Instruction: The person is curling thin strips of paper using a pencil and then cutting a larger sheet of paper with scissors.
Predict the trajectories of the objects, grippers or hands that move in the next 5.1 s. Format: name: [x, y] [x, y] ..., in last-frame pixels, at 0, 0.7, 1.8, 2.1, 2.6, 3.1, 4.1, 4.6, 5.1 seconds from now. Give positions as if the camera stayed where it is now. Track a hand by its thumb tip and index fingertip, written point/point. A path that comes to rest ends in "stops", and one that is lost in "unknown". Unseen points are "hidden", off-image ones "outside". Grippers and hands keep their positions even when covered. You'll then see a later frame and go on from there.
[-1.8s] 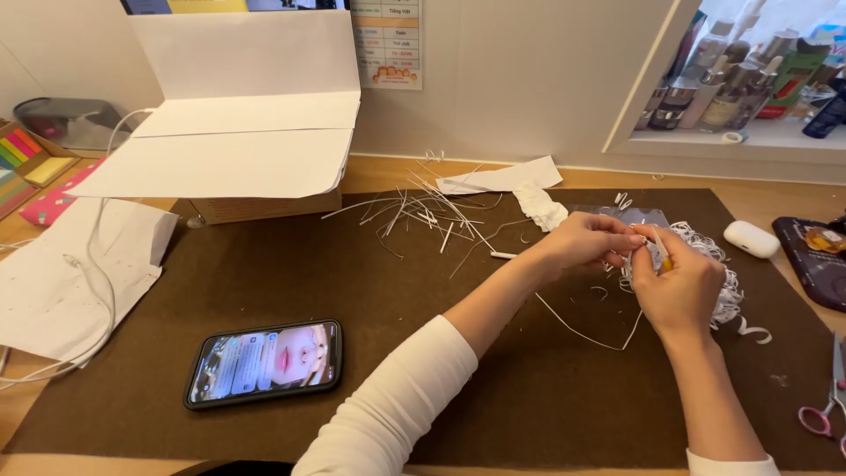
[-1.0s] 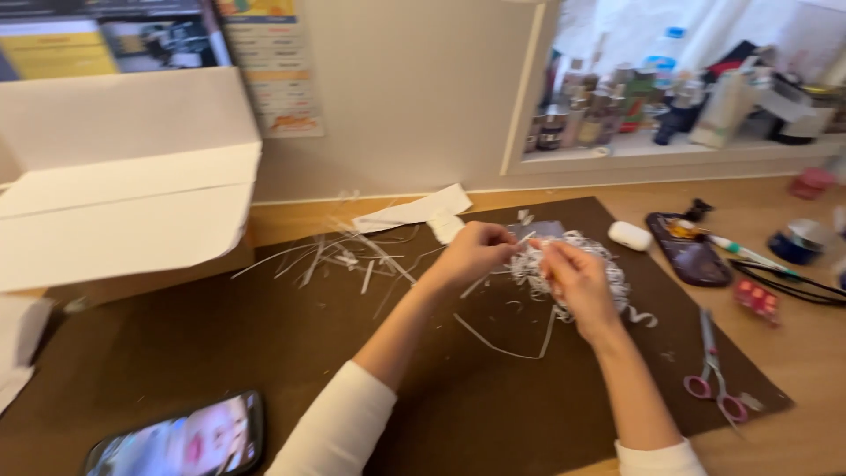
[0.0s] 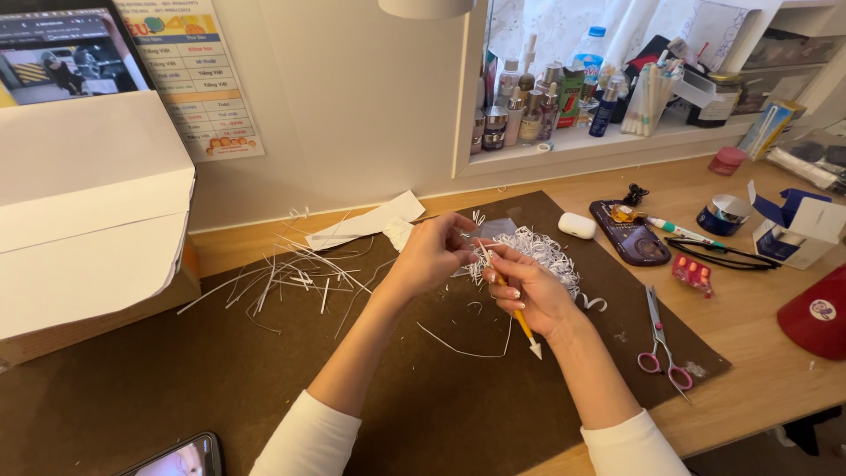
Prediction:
yellow pencil with white tips: [512, 303] [561, 278] [511, 285] [497, 287] [493, 289] [492, 292] [512, 310] [534, 292] [514, 312]
thin white paper strip: [476, 245] [458, 243] [456, 247] [458, 246] [461, 271] [461, 275] [479, 247] [469, 268] [466, 245]
left hand: [474, 260]/[475, 235] [440, 253]/[443, 258] [441, 258]/[440, 265] [446, 268]/[444, 272] [445, 272]/[448, 279] [448, 270]/[451, 277] [474, 255]/[476, 264] [468, 265]/[469, 275] [460, 253]/[463, 262]
right hand: [492, 256]/[479, 244] [574, 230]/[584, 209] [519, 254]/[525, 223] [477, 280]/[466, 252] [480, 286]/[464, 268] [477, 292]/[464, 283] [487, 259]/[474, 243] [535, 240]/[533, 214] [488, 266]/[471, 247]

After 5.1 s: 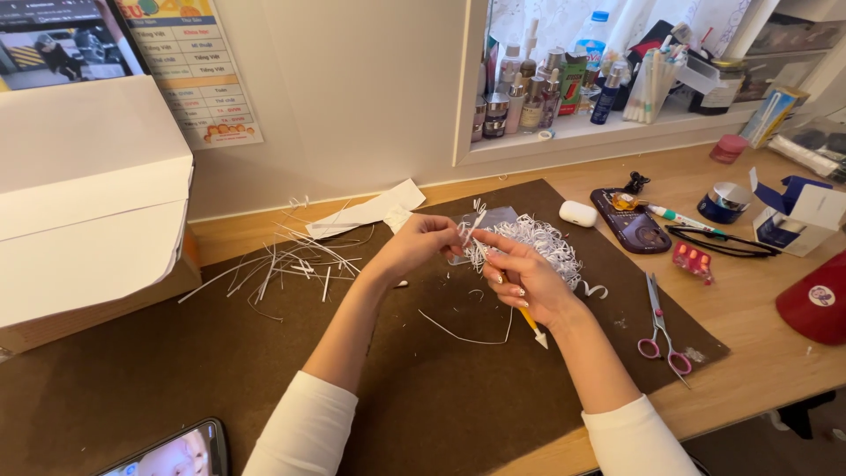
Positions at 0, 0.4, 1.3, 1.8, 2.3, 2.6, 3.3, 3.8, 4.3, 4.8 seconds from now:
yellow pencil with white tips: [516, 299] [514, 292] [543, 280] [525, 295] [519, 295] [513, 304] [541, 287] [504, 316] [508, 299] [534, 254]
thin white paper strip: [468, 231] [470, 248] [508, 310] stops
thin white paper strip: hidden hidden hidden [391, 237] [475, 239] [478, 244] [453, 235] [476, 259] [472, 244] [446, 231]
left hand: [461, 240]/[465, 249] [464, 248]/[467, 259] [367, 266]/[356, 254] [393, 240]/[387, 240] [459, 252]/[458, 255] [464, 250]/[465, 253] [437, 242]/[438, 244] [489, 246]/[489, 243] [468, 247]/[466, 254] [406, 226]/[398, 229]
right hand: [489, 252]/[472, 234] [490, 256]/[476, 233] [528, 234]/[522, 219] [497, 254]/[487, 239] [499, 246]/[492, 231] [488, 255]/[472, 234] [535, 237]/[539, 211] [470, 271]/[457, 257] [488, 250]/[477, 232] [526, 240]/[536, 206]

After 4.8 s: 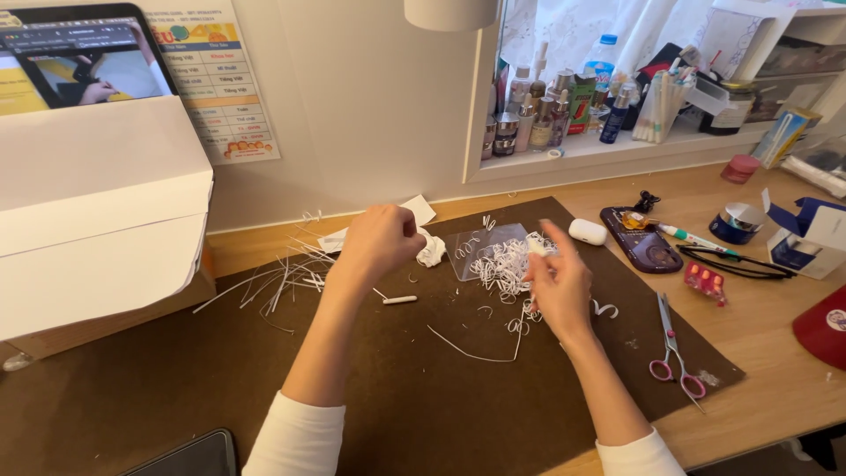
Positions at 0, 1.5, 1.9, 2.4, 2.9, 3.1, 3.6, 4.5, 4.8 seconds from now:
yellow pencil with white tips: [543, 271] [522, 314] [555, 307] [557, 300] [566, 289] [559, 290] [555, 294] [509, 319] [507, 321]
thin white paper strip: [456, 247] [470, 284] [468, 288] [497, 292] [496, 313] stops
thin white paper strip: hidden hidden hidden hidden hidden hidden [359, 258] [451, 267] [457, 262]
left hand: [418, 242]/[409, 245] [479, 278]/[480, 285] [482, 280]/[484, 289] [504, 270]/[504, 271] [431, 280]/[410, 263] [338, 271]/[335, 266] [348, 267]/[352, 267] [453, 260]/[452, 261] [458, 258]/[459, 261]
right hand: [536, 257]/[546, 224] [499, 275]/[488, 251] [545, 258]/[548, 227] [548, 254]/[546, 226] [568, 242]/[568, 222] [556, 245]/[555, 226] [549, 249]/[547, 229] [483, 285]/[471, 257] [482, 282]/[470, 256]

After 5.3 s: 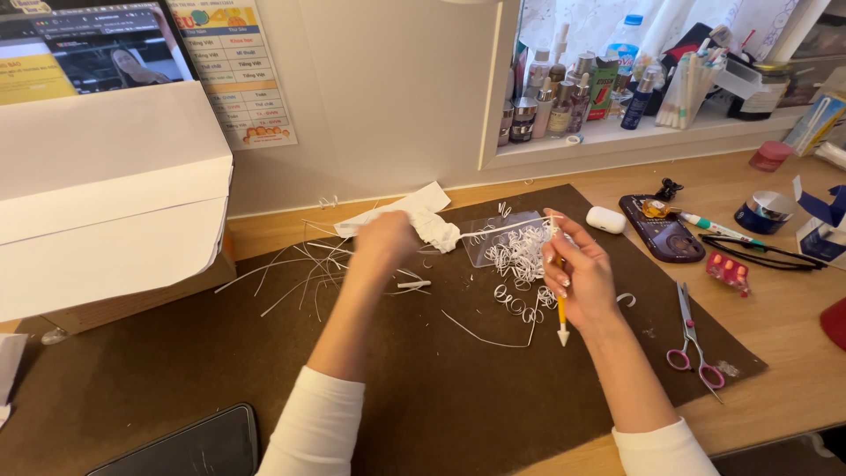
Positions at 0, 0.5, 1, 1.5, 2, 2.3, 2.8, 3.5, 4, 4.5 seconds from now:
yellow pencil with white tips: [558, 284] [559, 288] [572, 281] [546, 301] [552, 299] [551, 299] [582, 282] [541, 302] [551, 306] [544, 304]
thin white paper strip: [502, 227] [511, 225] [530, 225] [514, 239] [533, 242] [526, 243] [496, 226] [510, 244] [488, 239] [495, 241]
left hand: [409, 242]/[405, 242] [492, 226]/[495, 221] [497, 251]/[497, 260] [503, 255]/[500, 258] [479, 212]/[478, 233] [508, 249]/[505, 245] [478, 233]/[481, 233] [503, 242]/[507, 248] [471, 243]/[471, 249] [493, 192]/[504, 212]
right hand: [556, 236]/[551, 214] [553, 237]/[543, 215] [570, 232]/[563, 208] [525, 258]/[509, 243] [532, 246]/[520, 239] [527, 247]/[514, 237] [588, 234]/[590, 214] [522, 253]/[510, 231] [522, 261]/[517, 234] [519, 263]/[506, 248]

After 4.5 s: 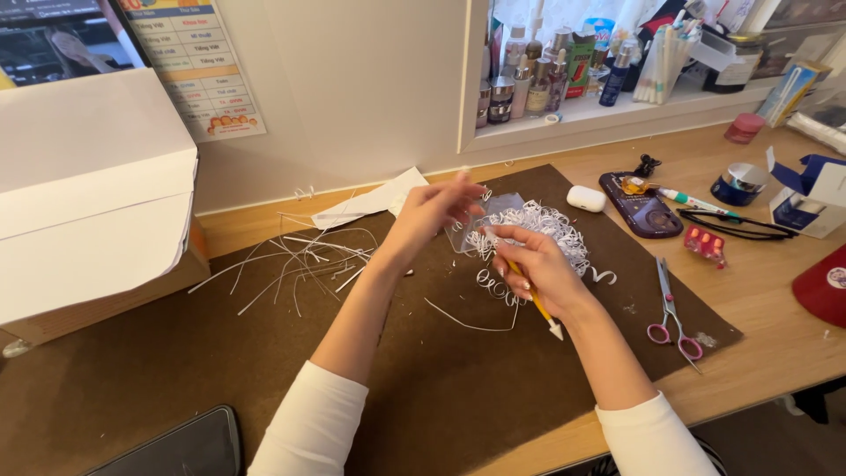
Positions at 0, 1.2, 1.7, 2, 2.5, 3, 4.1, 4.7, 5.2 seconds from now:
yellow pencil with white tips: [526, 286] [568, 261] [541, 285] [570, 264] [567, 263] [552, 283] [542, 292] [521, 289] [563, 263]
thin white paper strip: [473, 225] [483, 245] [489, 239] [488, 254] [495, 259] hidden hidden hidden hidden
long bent white paper strip: [485, 329] [485, 329] [485, 329] [485, 329] [485, 329] [456, 230] [468, 212] [483, 232] [502, 217]
left hand: [469, 174]/[482, 195] [479, 243]/[484, 253] [482, 241]/[485, 250] [488, 254]/[483, 261] [447, 325]/[450, 310] [463, 218]/[467, 214] [453, 228]/[452, 223] [474, 247]/[478, 245] [435, 248]/[438, 244]
right hand: [499, 246]/[486, 231] [575, 213]/[576, 193] [507, 245]/[496, 225] [577, 215]/[588, 194] [576, 212]/[579, 195] [530, 233]/[522, 217] [515, 245]/[494, 231] [496, 245]/[485, 221] [571, 218]/[575, 196]

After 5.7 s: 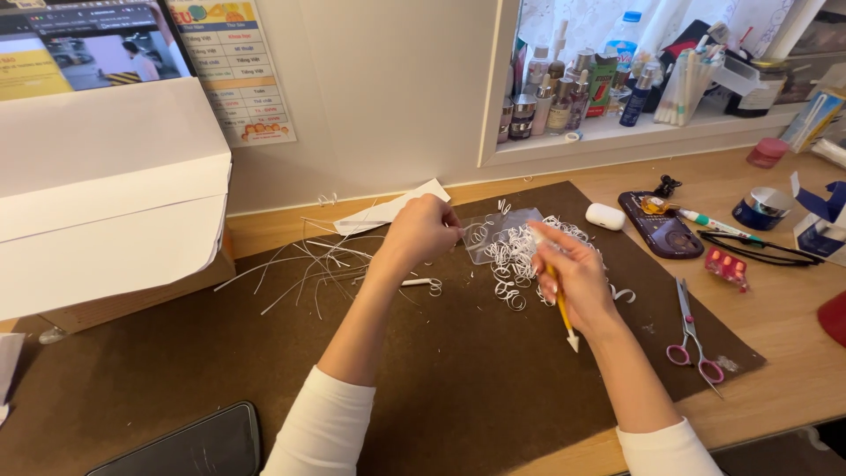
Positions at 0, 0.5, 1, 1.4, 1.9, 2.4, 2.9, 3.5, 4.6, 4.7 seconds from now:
yellow pencil with white tips: [556, 294] [555, 298] [555, 298] [547, 309] [547, 304] [546, 305] [583, 276] [578, 277] [571, 280] [570, 280]
long bent white paper strip: [478, 233] [483, 244] [483, 232] [493, 260] [507, 268] [506, 271] [506, 277] [456, 274] hidden hidden
left hand: [455, 240]/[458, 242] [462, 254]/[465, 257] [462, 243]/[466, 247] [479, 259]/[480, 260] [518, 230]/[506, 232] [504, 261]/[505, 267] [510, 271]/[511, 269] [426, 296]/[427, 277] [344, 233]/[327, 202] [365, 238]/[335, 219]
right hand: [542, 245]/[535, 220] [536, 252]/[521, 230] [536, 251]/[520, 230] [510, 273]/[498, 248] [516, 266]/[503, 250] [518, 264]/[505, 243] [598, 229]/[602, 206] [582, 230]/[583, 207] [571, 234]/[570, 210] [570, 235]/[569, 210]

